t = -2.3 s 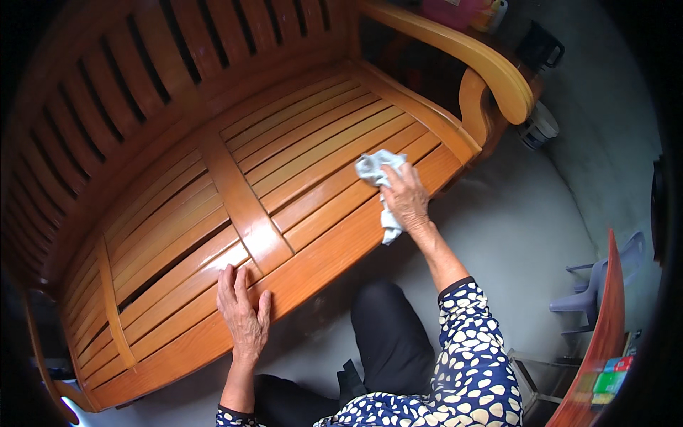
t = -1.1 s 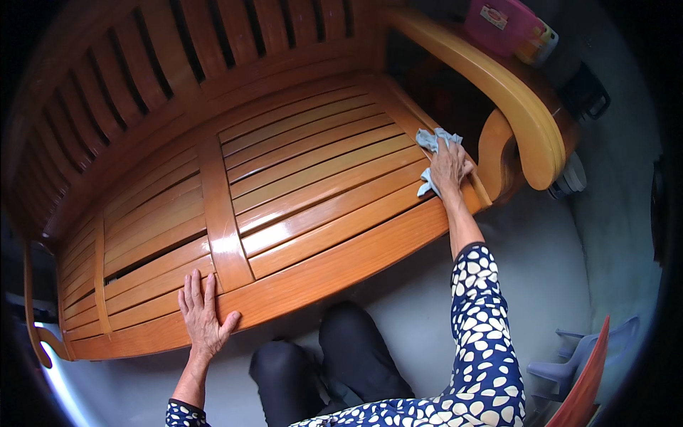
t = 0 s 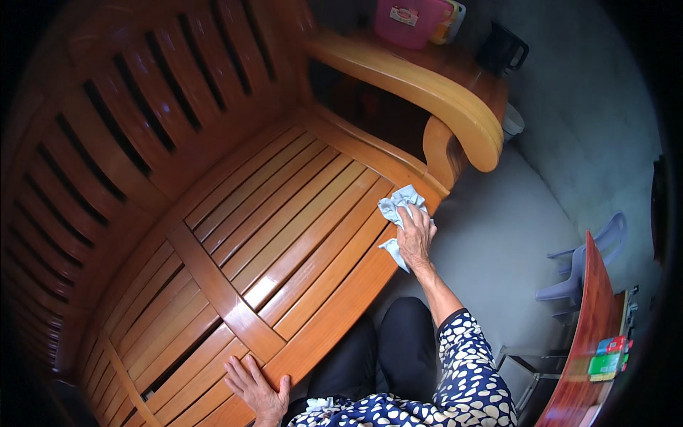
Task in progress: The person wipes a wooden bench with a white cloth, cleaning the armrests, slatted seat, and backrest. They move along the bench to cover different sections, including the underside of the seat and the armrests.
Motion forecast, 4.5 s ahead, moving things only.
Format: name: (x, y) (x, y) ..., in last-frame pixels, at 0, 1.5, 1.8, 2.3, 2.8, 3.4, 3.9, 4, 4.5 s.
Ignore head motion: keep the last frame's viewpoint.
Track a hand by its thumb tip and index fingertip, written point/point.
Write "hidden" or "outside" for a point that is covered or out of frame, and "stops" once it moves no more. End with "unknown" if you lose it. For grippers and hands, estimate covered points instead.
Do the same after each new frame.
white cloth: (401, 216) (339, 144) (321, 142) (302, 163) (306, 188) (289, 153) (255, 191) (275, 173) (245, 184)
left hand: (285, 378)/(246, 358) (315, 276)/(290, 250) (319, 279)/(294, 254) (316, 274)/(291, 250) stops
right hand: (401, 226)/(400, 209) (337, 145)/(327, 136) (317, 135)/(308, 126) (308, 169)/(296, 165) (310, 191)/(291, 186) (288, 152)/(281, 137) (259, 191)/(244, 182) (279, 175)/(264, 163) (238, 188)/(232, 171)

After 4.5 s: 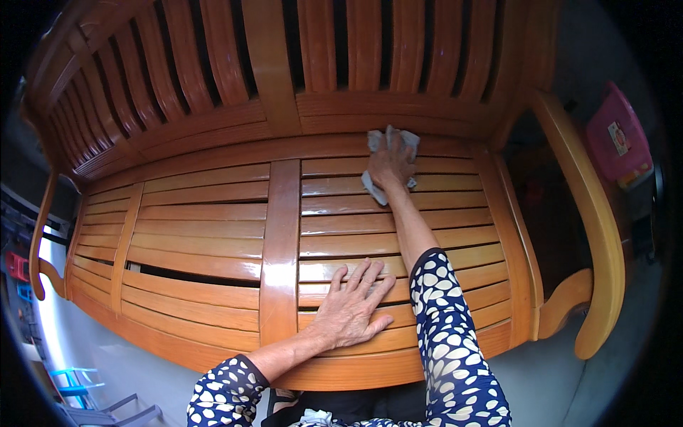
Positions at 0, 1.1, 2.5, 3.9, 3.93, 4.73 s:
white cloth: (388, 157) (406, 224) (608, 323) (609, 249) (609, 254) (643, 215)
left hand: (391, 316)/(390, 276) (384, 300)/(377, 250) (374, 317)/(377, 267) (487, 387)/(476, 364) (498, 380)/(484, 358) (587, 356)/(564, 339)
right hand: (379, 155)/(385, 133) (389, 248)/(383, 225) (608, 322)/(616, 312) (602, 256)/(606, 231) (602, 260)/(605, 234) (637, 222)/(644, 189)

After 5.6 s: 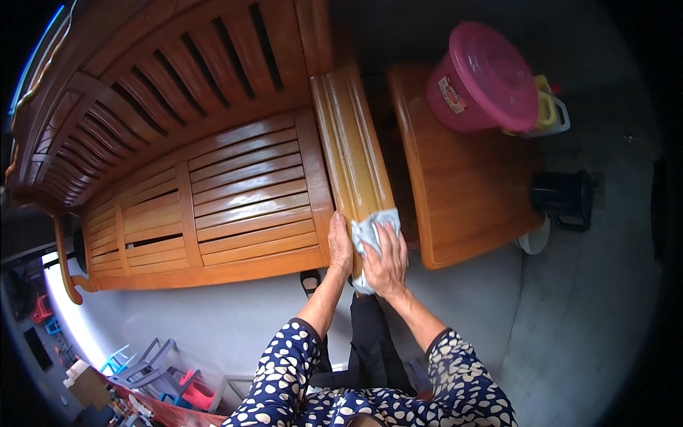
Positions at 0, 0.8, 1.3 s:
white cloth: (372, 239) (363, 135) (383, 191)
right hand: (365, 257)/(365, 242) (359, 128)/(370, 107) (382, 183)/(392, 164)

